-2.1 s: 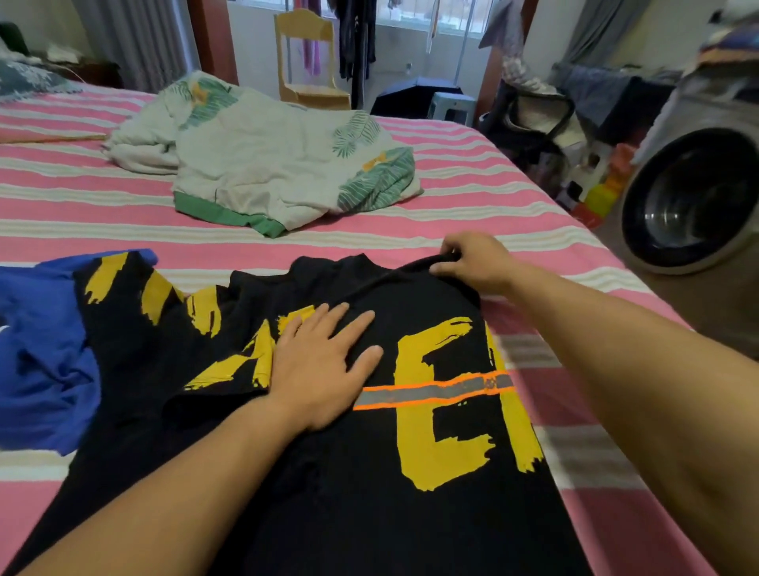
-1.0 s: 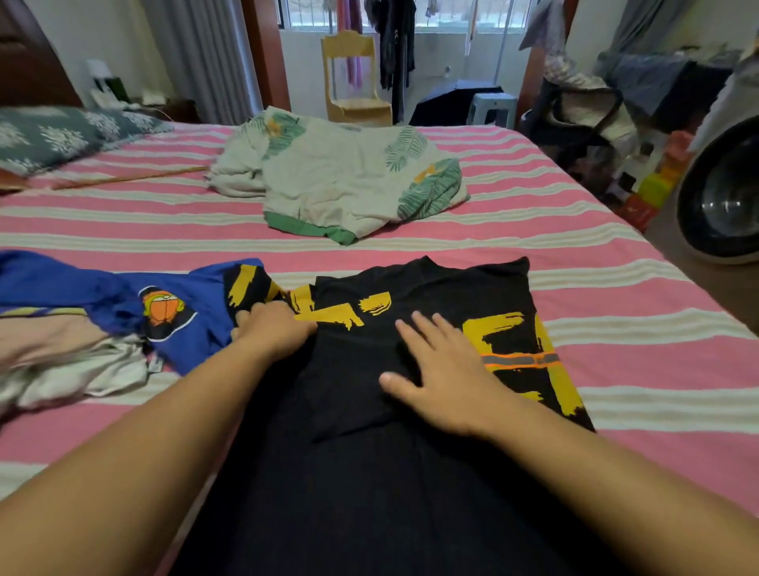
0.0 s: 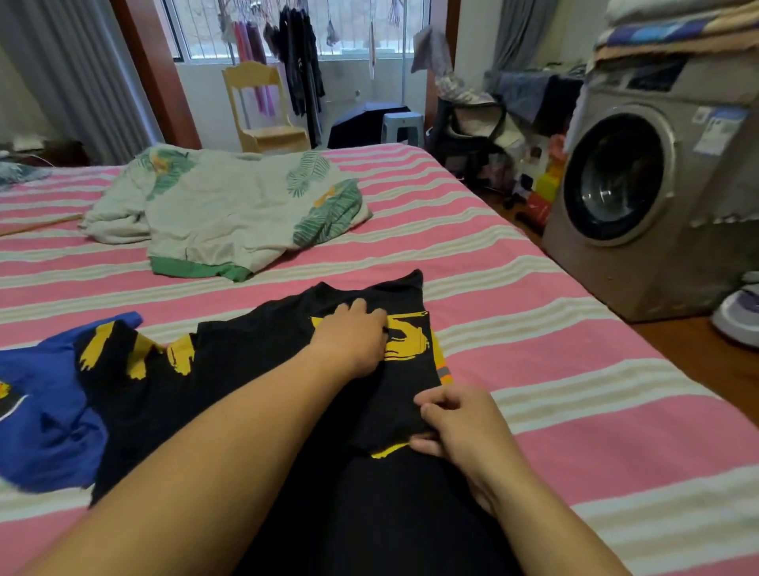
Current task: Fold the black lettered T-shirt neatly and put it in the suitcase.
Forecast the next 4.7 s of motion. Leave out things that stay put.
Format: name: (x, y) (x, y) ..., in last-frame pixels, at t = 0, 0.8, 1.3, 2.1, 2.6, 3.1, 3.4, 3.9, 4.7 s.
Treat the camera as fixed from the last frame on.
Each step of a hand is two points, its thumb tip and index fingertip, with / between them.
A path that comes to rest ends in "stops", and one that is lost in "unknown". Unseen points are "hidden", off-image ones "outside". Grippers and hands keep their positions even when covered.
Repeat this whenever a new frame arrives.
black T-shirt with yellow lettering: (344, 428) (281, 436) (262, 443) (305, 505) (313, 505) (270, 557) outside outside (382, 535)
left hand: (385, 329)/(380, 315) (168, 351)/(128, 325) (133, 315)/(125, 320) (246, 430)/(257, 415) (260, 424)/(261, 450) outside/(100, 512) outside unknown
right hand: (426, 407)/(410, 402) (335, 361)/(355, 329) (329, 369)/(352, 337) (339, 390)/(314, 396) (341, 384)/(341, 414) (282, 389)/(271, 389) (309, 419)/(339, 361) (416, 290)/(388, 256) (535, 384)/(542, 351)

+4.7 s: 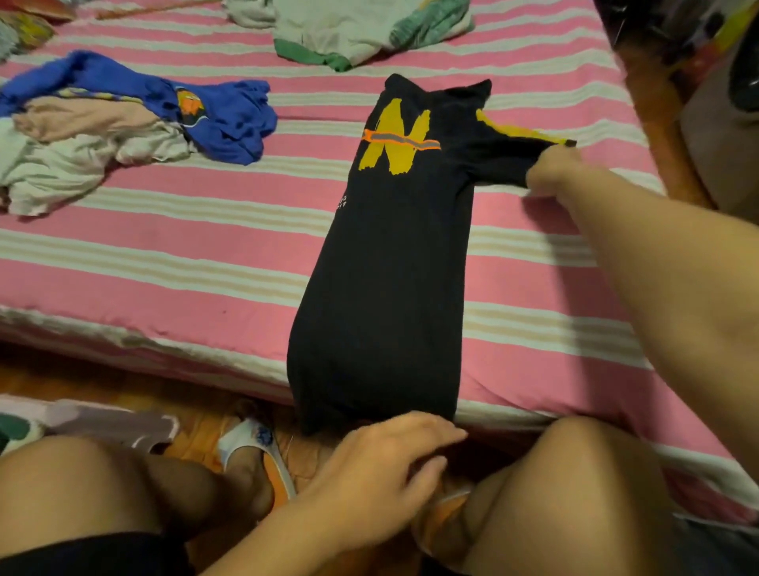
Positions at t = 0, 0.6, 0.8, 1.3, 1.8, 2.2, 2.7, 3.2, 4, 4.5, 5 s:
black T-shirt with yellow lettering: (397, 243) (388, 272) (380, 281) (381, 281) (392, 269) (422, 207) (434, 181) (454, 174) (409, 177) (414, 187) (415, 185)
left hand: (442, 460)/(467, 422) (294, 403)/(289, 403) (297, 431)/(307, 420) (274, 428)/(297, 424) (344, 272)/(342, 290) (422, 155)/(408, 146) (449, 101)/(456, 85) (472, 113)/(468, 109) (376, 65)/(395, 87) (388, 134)/(391, 97) (418, 128)/(424, 109)
right hand: (532, 173)/(555, 156) (463, 324)/(472, 331) (459, 383)/(466, 424) (430, 434)/(420, 429) (525, 250)/(518, 256) (536, 153)/(538, 159) (531, 138)/(531, 137) (566, 130)/(558, 142) (434, 79)/(436, 61) (449, 111)/(454, 116) (411, 138)/(421, 120)

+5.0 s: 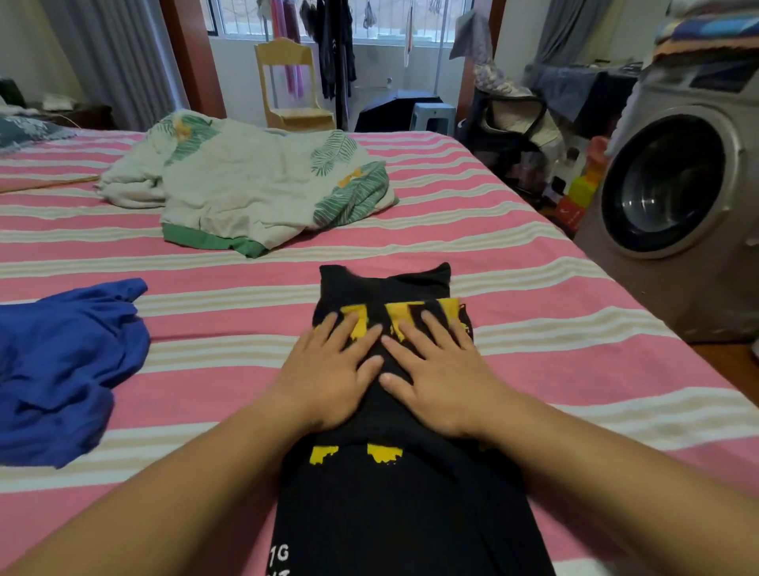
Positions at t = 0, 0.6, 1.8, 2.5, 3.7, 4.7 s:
black T-shirt with yellow lettering: (397, 433) (400, 427) outside outside hidden outside
left hand: (385, 344)/(384, 310) (349, 296)/(349, 299) (401, 411)/(393, 350) outside unknown
right hand: (381, 366)/(382, 324) (425, 298)/(427, 289) (454, 379)/(444, 330) outside unknown

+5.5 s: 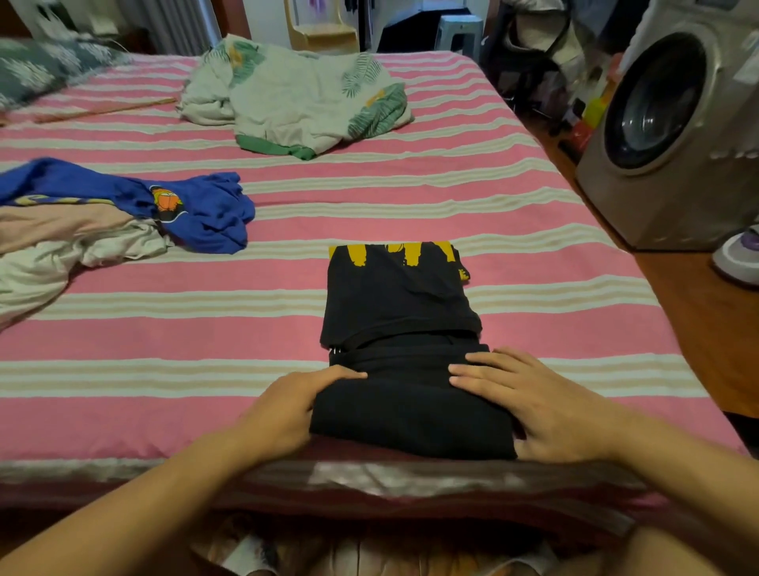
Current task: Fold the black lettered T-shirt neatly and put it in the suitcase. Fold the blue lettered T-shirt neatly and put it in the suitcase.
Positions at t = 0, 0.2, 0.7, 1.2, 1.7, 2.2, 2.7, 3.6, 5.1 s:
black T-shirt with yellow lettering: (406, 350) (403, 327) (393, 279) (389, 286) (416, 306) outside outside outside hidden
left hand: (335, 407)/(371, 377) (328, 351)/(352, 352) (349, 257)/(332, 229) (389, 276)/(376, 254) (408, 281)/(388, 258) outside outside outside outside/(26, 387)
right hand: (483, 438)/(450, 372) (481, 376)/(458, 342) (457, 274)/(454, 249) (397, 259)/(413, 241) (445, 276)/(469, 259) outside outside outside (280, 260)/(284, 263)

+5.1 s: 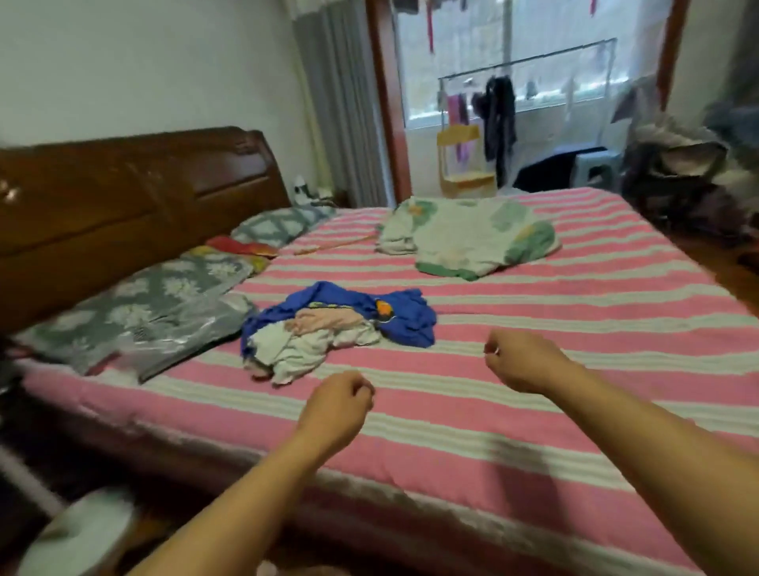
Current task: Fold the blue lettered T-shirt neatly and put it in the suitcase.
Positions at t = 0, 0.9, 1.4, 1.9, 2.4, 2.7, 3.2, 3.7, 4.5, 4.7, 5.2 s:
blue T-shirt with yellow lettering: (362, 309) (363, 309) (416, 375) (447, 431) (461, 431) (444, 365) (472, 250) (511, 333) (558, 358) (556, 358) (567, 445)
left hand: (364, 393)/(372, 405) (334, 417)/(343, 405) (430, 470)/(405, 416) (605, 534)/(579, 497) (488, 409)/(481, 433) (406, 279)/(397, 289) outside (401, 79)/(407, 110) (446, 177)/(446, 179) (483, 197)/(476, 187) (473, 423)/(450, 404)
right hand: (493, 353)/(491, 356) (424, 351)/(430, 357) (627, 366)/(614, 365) (679, 435)/(682, 390) (729, 454)/(698, 422) (674, 325)/(663, 333) outside outside (740, 91)/(751, 102) (671, 146)/(687, 146) (728, 418)/(743, 424)

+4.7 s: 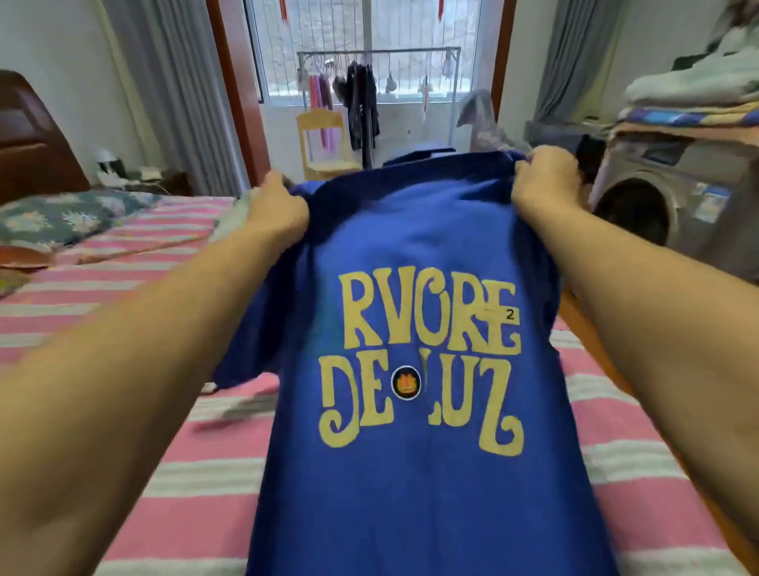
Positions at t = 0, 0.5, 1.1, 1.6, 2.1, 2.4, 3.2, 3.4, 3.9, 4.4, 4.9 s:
blue T-shirt with yellow lettering: (415, 380) (425, 503) outside outside outside outside outside outside outside outside (405, 236)
left hand: (303, 213)/(296, 198) (294, 549)/(267, 515) outside outside outside outside outside outside outside outside (111, 134)/(89, 89)
right hand: (514, 166)/(527, 168) (571, 485)/(580, 479) outside outside outside outside outside outside outside outside (708, 65)/(716, 39)

